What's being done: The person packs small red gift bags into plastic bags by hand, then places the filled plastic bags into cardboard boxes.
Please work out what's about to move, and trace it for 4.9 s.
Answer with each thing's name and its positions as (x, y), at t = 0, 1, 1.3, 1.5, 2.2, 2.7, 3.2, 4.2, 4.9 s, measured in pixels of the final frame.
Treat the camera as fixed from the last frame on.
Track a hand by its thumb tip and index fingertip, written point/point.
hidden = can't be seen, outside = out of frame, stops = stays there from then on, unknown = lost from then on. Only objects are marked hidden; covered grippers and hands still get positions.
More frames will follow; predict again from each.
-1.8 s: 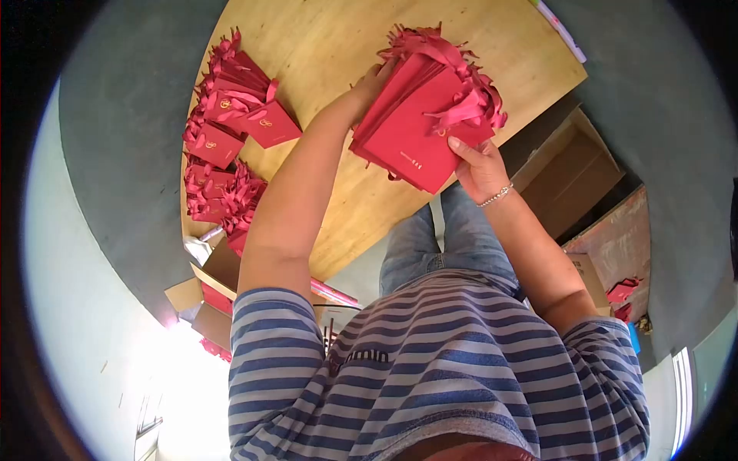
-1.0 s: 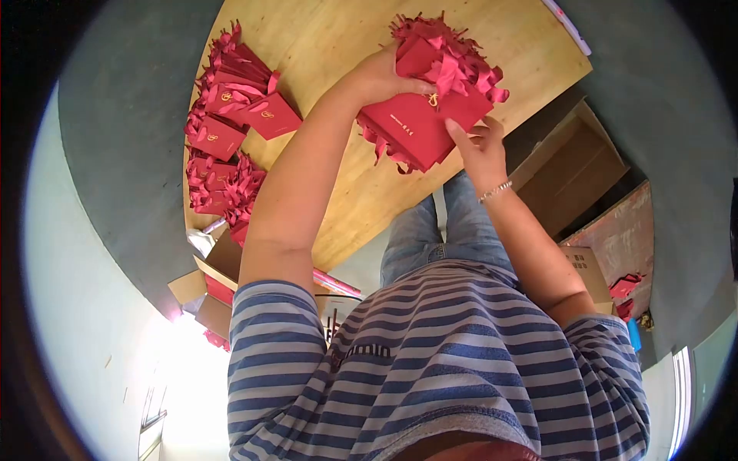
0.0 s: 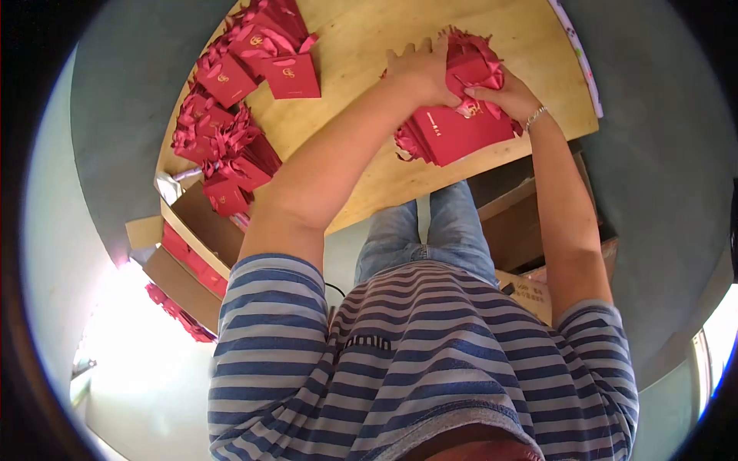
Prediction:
large stack of red gift bags: (454, 106) (443, 93) (441, 91) (443, 91) (441, 96) (459, 100) (470, 118) (457, 107) (459, 105)
left hand: (460, 121)/(442, 53) (448, 110)/(363, 90) (445, 103)/(396, 82) (446, 103)/(396, 81) (448, 102)/(370, 83) (464, 103)/(455, 50) (472, 126)/(467, 87) (451, 106)/(443, 64) (456, 108)/(440, 68)
right hand: (470, 92)/(474, 67) (465, 96)/(470, 70) (465, 93)/(468, 74) (466, 94)/(477, 68) (515, 106)/(561, 82) (490, 109)/(507, 102) (493, 117)/(520, 102) (439, 154)/(466, 133) (422, 154)/(455, 131)

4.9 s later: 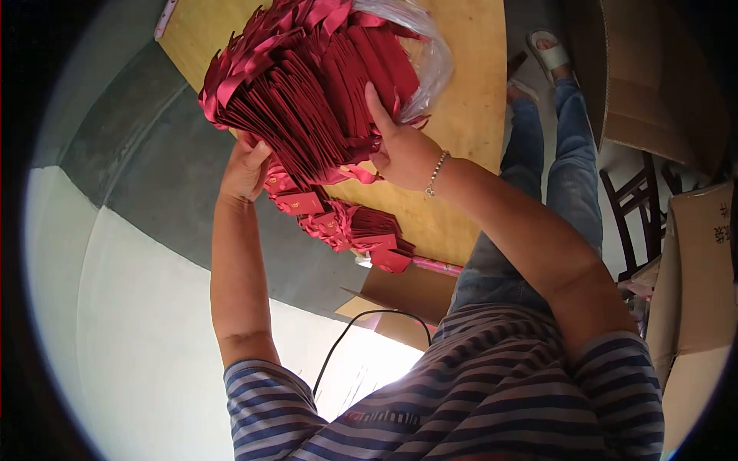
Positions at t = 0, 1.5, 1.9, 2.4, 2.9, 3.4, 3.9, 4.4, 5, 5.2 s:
large stack of red gift bags: (314, 90) (292, 103) (294, 78) (256, 158) (314, 126) (289, 192) (293, 190) (293, 178) (294, 162) (298, 156)
single red gift bag: (313, 171) (313, 171) (313, 171) (313, 171) (313, 171) (296, 184) (288, 165) (287, 171) hidden hidden
left hand: (266, 141)/(269, 104) (270, 137)/(257, 109) (282, 134)/(271, 104) (275, 153)/(251, 128) (258, 118)/(254, 105) (233, 200)/(227, 186) (236, 204)/(230, 193) unknown
right hand: (382, 154)/(374, 90) (330, 200)/(285, 145) (234, 211)/(208, 194) (239, 177)/(225, 165) (292, 189)/(293, 168) (285, 184)/(285, 177) (274, 171)/(259, 148) (271, 176)/(267, 158) (264, 152)/(242, 159) (268, 153)/(250, 151)

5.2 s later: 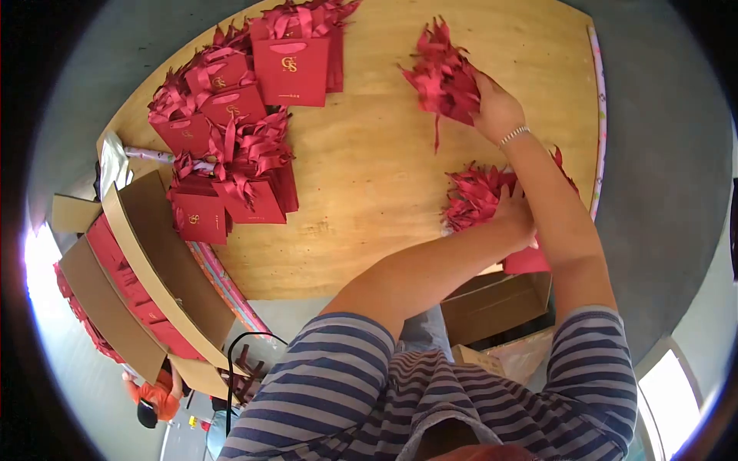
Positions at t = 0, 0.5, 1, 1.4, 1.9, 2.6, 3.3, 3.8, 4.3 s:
large stack of red gift bags: (503, 210) (533, 224) (542, 230) (549, 204) (554, 200) (562, 254) (569, 250) (561, 251) (559, 236)
small bundle of red gift bags: (445, 81) (621, 174) (613, 278) (543, 276) (522, 237) (518, 238) (519, 225) (509, 213) (500, 220)
clear plastic bag: (447, 230) (447, 230) (447, 230) (447, 230) (447, 230) (447, 230) (447, 230) (468, 203) (430, 189)
left hand: (536, 243)/(544, 199) (540, 246)/(545, 190) (542, 246)/(550, 196) (552, 232)/(548, 195) (541, 205)/(541, 184) (566, 265)/(571, 194) (565, 262)/(566, 210) (553, 258)/(561, 210) (551, 258)/(559, 203)
right hand: (475, 113)/(479, 77) (649, 190)/(645, 171) (611, 318)/(621, 292) (587, 302)/(578, 273) (577, 264)/(558, 226) (566, 251)/(562, 226) (559, 275)/(553, 258) (553, 284)/(558, 259) (534, 225)/(534, 222)

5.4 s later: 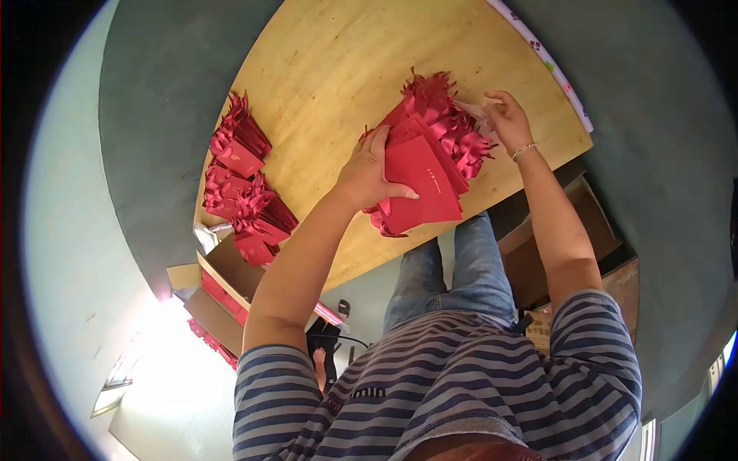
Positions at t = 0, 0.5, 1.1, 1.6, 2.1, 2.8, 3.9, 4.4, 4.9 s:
large stack of red gift bags: (424, 152) (418, 156) (401, 156) (411, 163) (419, 169) (420, 171) (398, 176) (376, 179) (363, 189)
small bundle of red gift bags: (413, 184) (411, 183) (406, 183) (409, 183) (412, 182) (412, 182) (410, 177) (385, 182) (367, 185)
clear plastic bag: (477, 118) (470, 106) (399, 86) (440, 105) (448, 127) (452, 135) (409, 99) stops
left hand: (413, 199)/(387, 127) (413, 198)/(386, 126) (410, 196)/(384, 127) (413, 195)/(386, 125) (415, 195)/(388, 126) (414, 192)/(391, 124) (408, 188)/(392, 129) (404, 168)/(394, 135) (348, 194)/(343, 189)
right hand: (489, 98)/(486, 96) (452, 86)/(453, 82) (385, 55)/(400, 59) (490, 115)/(489, 111) (465, 182)/(471, 185) (465, 203)/(464, 198) (429, 183)/(436, 174) (395, 226)/(355, 154) (405, 222)/(363, 148)

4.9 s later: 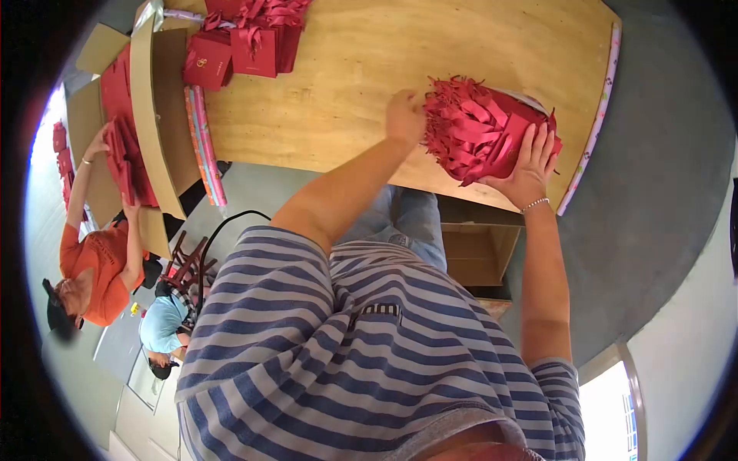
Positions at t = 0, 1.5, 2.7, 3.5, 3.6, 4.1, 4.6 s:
clear plastic bag: (519, 99) (508, 93) (498, 100) (486, 102) (485, 103) (470, 118) (434, 130)
left hand: (421, 104)/(417, 94) (489, 87)/(478, 83) (424, 93)/(423, 95) (416, 117)/(418, 117) (418, 115)/(422, 114) (423, 157)/(418, 154) (450, 169)/(444, 165)

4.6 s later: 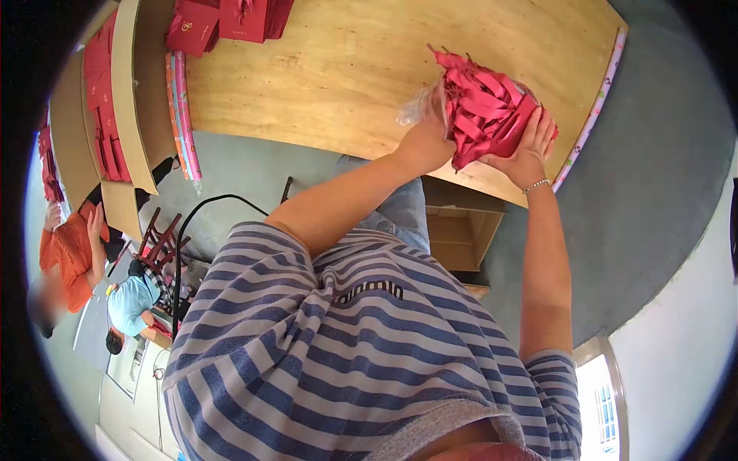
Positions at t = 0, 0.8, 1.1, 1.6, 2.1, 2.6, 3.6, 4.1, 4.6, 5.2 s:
large stack of red gift bags: hidden (494, 111) (503, 130) (507, 121) (511, 128) (517, 135) (529, 147) (520, 140) (516, 135) (524, 138)
small bundle of red gift bags: hidden (505, 120) (511, 135) (514, 128) (518, 133) (521, 134) (539, 142) (532, 138) (529, 135) (538, 138)
clear plastic bag: (431, 106) (449, 87) (523, 101) (483, 89) (495, 99) (512, 135) (538, 161) (537, 162) (530, 149) (522, 136)
left hand: (449, 146)/(442, 141) (460, 57)/(456, 56) (519, 106)/(521, 100) (429, 142)/(425, 119) (461, 143)/(456, 139) (494, 173)/(494, 166) (542, 135)/(537, 138) (546, 165)/(547, 152) (515, 155)/(530, 152) (520, 131)/(531, 125)

